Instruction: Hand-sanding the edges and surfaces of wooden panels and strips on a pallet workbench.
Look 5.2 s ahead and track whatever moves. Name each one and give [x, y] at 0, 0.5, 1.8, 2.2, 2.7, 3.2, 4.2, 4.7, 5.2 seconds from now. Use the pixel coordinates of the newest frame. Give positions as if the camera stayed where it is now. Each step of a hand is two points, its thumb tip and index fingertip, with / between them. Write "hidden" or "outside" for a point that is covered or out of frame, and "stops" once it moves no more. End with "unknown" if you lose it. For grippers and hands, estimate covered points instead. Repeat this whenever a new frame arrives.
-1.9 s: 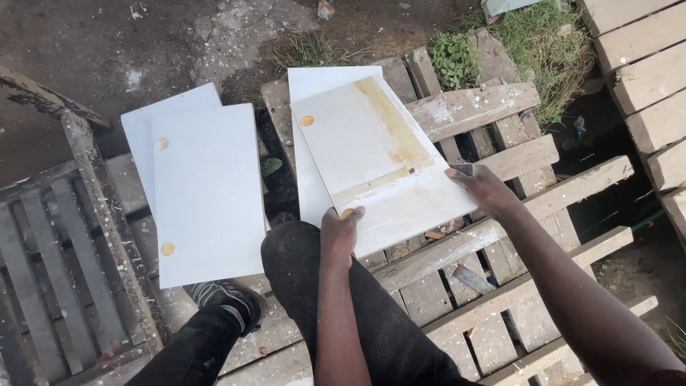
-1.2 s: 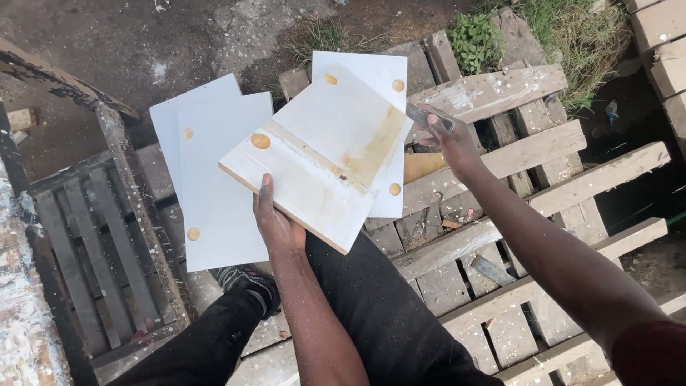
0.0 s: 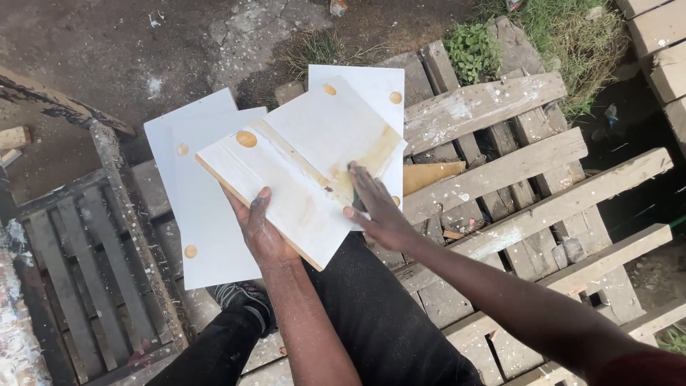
folded gray sandpaper: [362, 195] [394, 158] [328, 210] [313, 187] [283, 162] [247, 197] [247, 227] [284, 214] [293, 124]
left hand: [269, 174]/[217, 157] [270, 171]/[218, 157] [259, 172]/[211, 160] [249, 175]/[222, 168] [229, 187]/[252, 164] [216, 171]/[226, 150] [221, 172]/[213, 146] [214, 160]/[196, 133] [238, 164]/[197, 135]
right hand: [335, 209]/[348, 171] [367, 152]/[388, 142] [295, 236]/[313, 189] [286, 220]/[293, 163] [264, 200]/[256, 141] [239, 253]/[216, 176] [235, 287]/[227, 213] [271, 254]/[266, 195] [269, 132]/[281, 100]

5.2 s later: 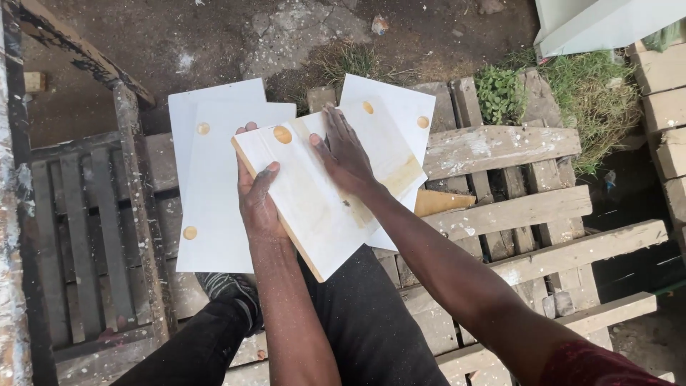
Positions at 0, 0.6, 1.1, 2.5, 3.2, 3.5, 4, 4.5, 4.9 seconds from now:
folded gray sandpaper: [333, 134] [340, 147] [359, 124] [391, 131] [409, 167] [393, 169] [372, 149] [363, 219] [362, 237]
left hand: [278, 163]/[241, 127] [273, 170]/[239, 139] [277, 176]/[241, 142] [283, 181]/[243, 147] [281, 173]/[240, 140] [288, 170]/[244, 137] stops
right hand: [311, 137]/[324, 109] [319, 167]/[323, 122] [333, 125]/[350, 104] [374, 126]/[385, 112] [380, 178]/[392, 153] [372, 173]/[383, 145] [347, 150]/[367, 126] [344, 244]/[349, 189] [338, 270]/[345, 209]

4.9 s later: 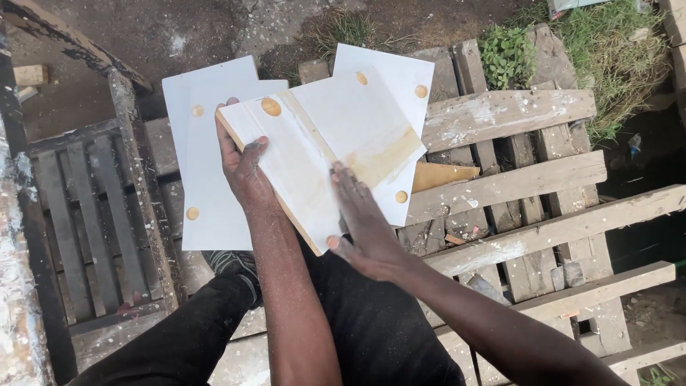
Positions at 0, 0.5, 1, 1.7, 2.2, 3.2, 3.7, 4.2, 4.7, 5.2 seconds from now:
white wooden panel with yellow stains: [320, 155] [321, 156] [324, 155] [329, 155] [326, 155] [329, 154] [323, 154] [333, 150] [339, 158] [348, 152]
folded gray sandpaper: [345, 204] [386, 177] [396, 179] [408, 163] [403, 174] [368, 195] [342, 159] [338, 188] [316, 96] [269, 91]
left hand: [269, 140]/[221, 103] [275, 142]/[224, 105] [278, 148]/[227, 111] [287, 148]/[237, 110] [286, 146]/[234, 105] [281, 151]/[232, 112] [279, 136]/[229, 93] [283, 124]/[239, 77] [299, 126]/[253, 81] [265, 87]/[259, 59]
right hand: [317, 235]/[330, 177] [377, 176]/[381, 156] [393, 172]/[391, 156] [407, 156]/[416, 141] [403, 171]/[400, 153] [369, 198]/[362, 169] [342, 165]/[332, 135] [340, 198]/[325, 167] [322, 110]/[310, 80] [280, 188]/[281, 129]

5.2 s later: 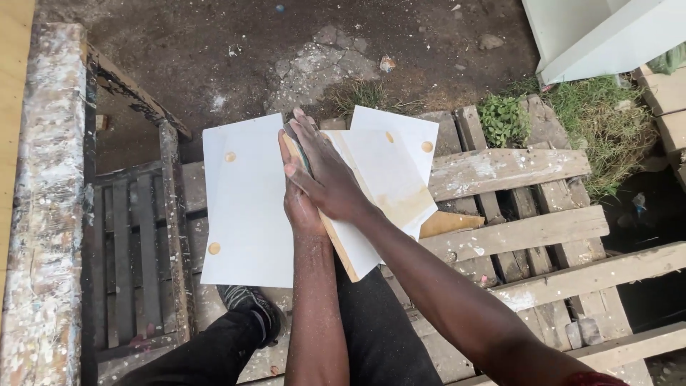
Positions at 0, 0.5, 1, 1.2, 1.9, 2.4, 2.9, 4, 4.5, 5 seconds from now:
white wooden panel with yellow stains: [359, 195] [360, 195] [389, 172] [385, 173] [380, 138] [396, 134] [400, 130] [409, 144] [405, 150] [402, 138]
folded gray sandpaper: [299, 144] [373, 149] [451, 106] [431, 117] [416, 62] [436, 64] [478, 118] [471, 122] [465, 103] [467, 116]
left hand: [295, 141]/[290, 120] [337, 162]/[330, 150] [383, 182]/[379, 151] [378, 174]/[375, 136] [388, 108]/[370, 88] [394, 96]/[370, 73] [389, 99]/[359, 86] [432, 138]/[388, 119] [432, 138]/[388, 124] [423, 126]/[373, 92]
right hand: [303, 221]/[305, 174] [359, 156]/[369, 130] [440, 122]/[449, 78] [410, 140]/[419, 95] [415, 81]/[408, 33] [452, 82]/[425, 41] [478, 136]/[473, 114] [479, 130]/[447, 95] [462, 129]/[459, 76] [470, 143]/[459, 97]

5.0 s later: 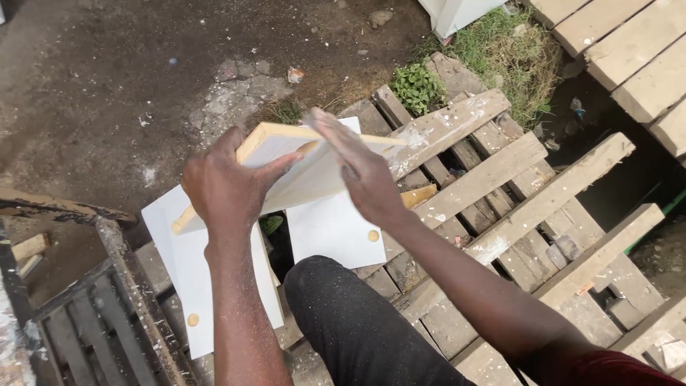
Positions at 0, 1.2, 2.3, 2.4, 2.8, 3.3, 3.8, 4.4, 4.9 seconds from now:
white wooden panel with yellow stains: [289, 169] [292, 172] [280, 174] [285, 170] [278, 181] [262, 210] [281, 212] [257, 212] [252, 200]
folded gray sandpaper: [327, 134] [283, 152] [421, 137] [339, 132] [439, 164] [354, 163] [362, 167] [363, 168] [353, 153]
left hand: [299, 153]/[246, 138] [290, 164]/[251, 153] [277, 151]/[231, 157] [296, 146]/[240, 127] [260, 164]/[219, 159] [165, 210]/[155, 250] [180, 224]/[168, 240] [317, 186]/[306, 174] [308, 178]/[300, 161]
right hand: [342, 156]/[311, 121] [294, 172]/[265, 129] [422, 142]/[413, 126] [340, 152]/[333, 117] [437, 158]/[429, 158] [349, 168]/[342, 154] [365, 181]/[358, 164] [355, 174]/[360, 149] [344, 163]/[361, 133]

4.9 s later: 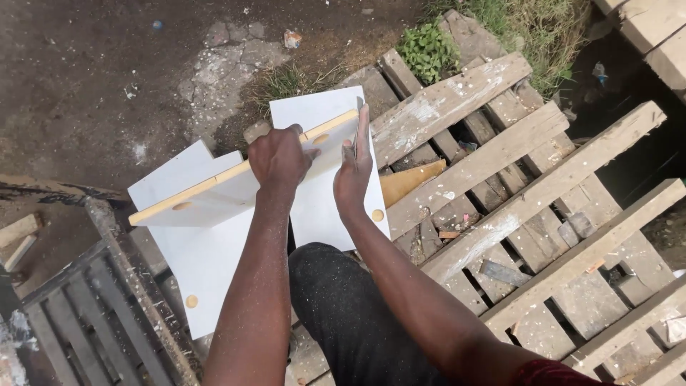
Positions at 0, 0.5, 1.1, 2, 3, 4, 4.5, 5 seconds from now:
folded gray sandpaper: [358, 127] [365, 115] [364, 123] [363, 143] [344, 118] [388, 108] [360, 114] [349, 106]
right hand: [349, 139]/[367, 104] [357, 116]/[346, 95] [369, 135]/[360, 110] [350, 154]/[356, 126] [369, 142]/[337, 118] [392, 123]/[399, 124] [348, 112]/[372, 90] [326, 130]/[354, 96]

